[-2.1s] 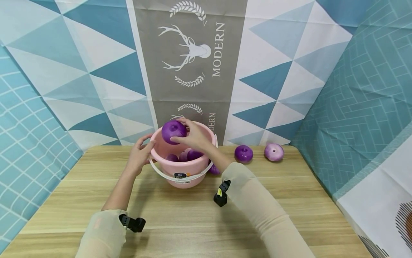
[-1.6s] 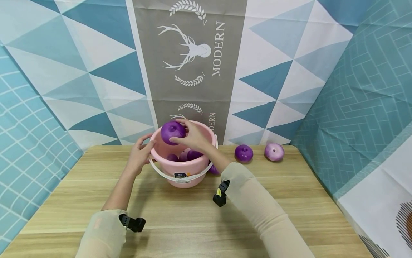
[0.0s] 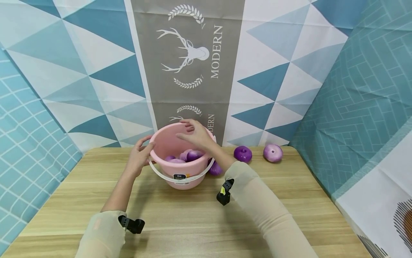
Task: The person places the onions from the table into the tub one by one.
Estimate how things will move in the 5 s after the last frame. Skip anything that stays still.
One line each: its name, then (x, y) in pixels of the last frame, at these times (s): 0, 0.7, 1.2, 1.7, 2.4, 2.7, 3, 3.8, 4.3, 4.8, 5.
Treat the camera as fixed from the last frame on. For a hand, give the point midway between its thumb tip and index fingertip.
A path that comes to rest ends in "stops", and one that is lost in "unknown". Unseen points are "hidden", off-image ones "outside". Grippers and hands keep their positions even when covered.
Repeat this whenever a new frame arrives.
right hand: (173, 128) (181, 125) (187, 122) (195, 120) (204, 120) (207, 122) (209, 124) (217, 131) (218, 140) (218, 147) (219, 150)

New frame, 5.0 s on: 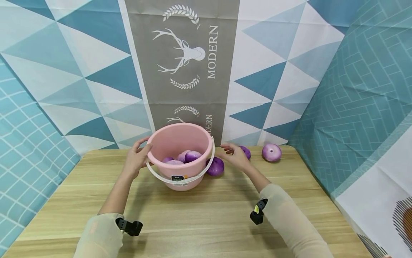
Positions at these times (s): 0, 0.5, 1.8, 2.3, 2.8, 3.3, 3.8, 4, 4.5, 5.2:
purple onion: (216, 167) (216, 167) (215, 166) (216, 166) (216, 166) (218, 165) (221, 163) (222, 162) (224, 158) (225, 150)
right hand: (216, 150) (215, 156) (211, 164) (210, 164) (211, 164) (213, 164) (216, 161) (218, 160) (220, 156) (222, 148)

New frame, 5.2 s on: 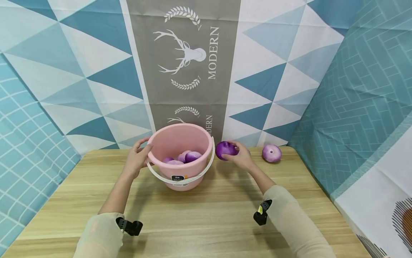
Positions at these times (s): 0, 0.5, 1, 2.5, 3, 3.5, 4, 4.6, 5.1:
purple onion: (225, 150) (227, 145) (227, 141) (225, 130) (222, 129) (220, 128) (217, 126) (213, 126) (209, 126)
right hand: (222, 149) (223, 143) (225, 139) (221, 127) (218, 127) (216, 126) (213, 124) (209, 123) (206, 123)

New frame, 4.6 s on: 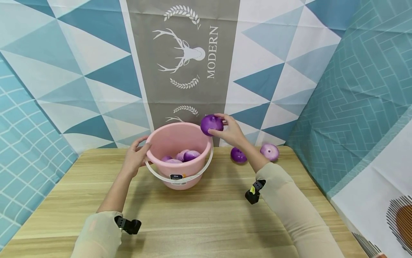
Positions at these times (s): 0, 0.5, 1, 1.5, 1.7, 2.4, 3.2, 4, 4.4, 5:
purple onion: (212, 125) (208, 125) (204, 126) (199, 126) (197, 126) (191, 128) (184, 131) (179, 133) (177, 134) (175, 134)
right hand: (208, 122) (204, 123) (200, 123) (195, 124) (193, 124) (187, 125) (180, 128) (174, 130) (172, 131) (170, 131)

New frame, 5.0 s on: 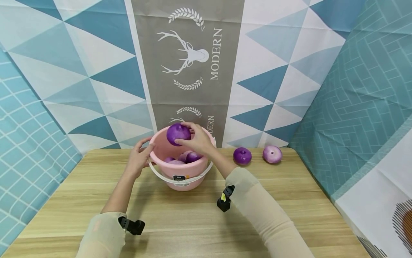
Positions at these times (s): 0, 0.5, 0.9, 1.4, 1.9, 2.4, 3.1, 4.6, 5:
purple onion: (178, 135) (178, 136) (176, 140) (176, 142) (176, 143) (179, 148) stops
right hand: (173, 132) (173, 134) (170, 138) (170, 141) (170, 141) (171, 139) (175, 134) (210, 130) (219, 132)

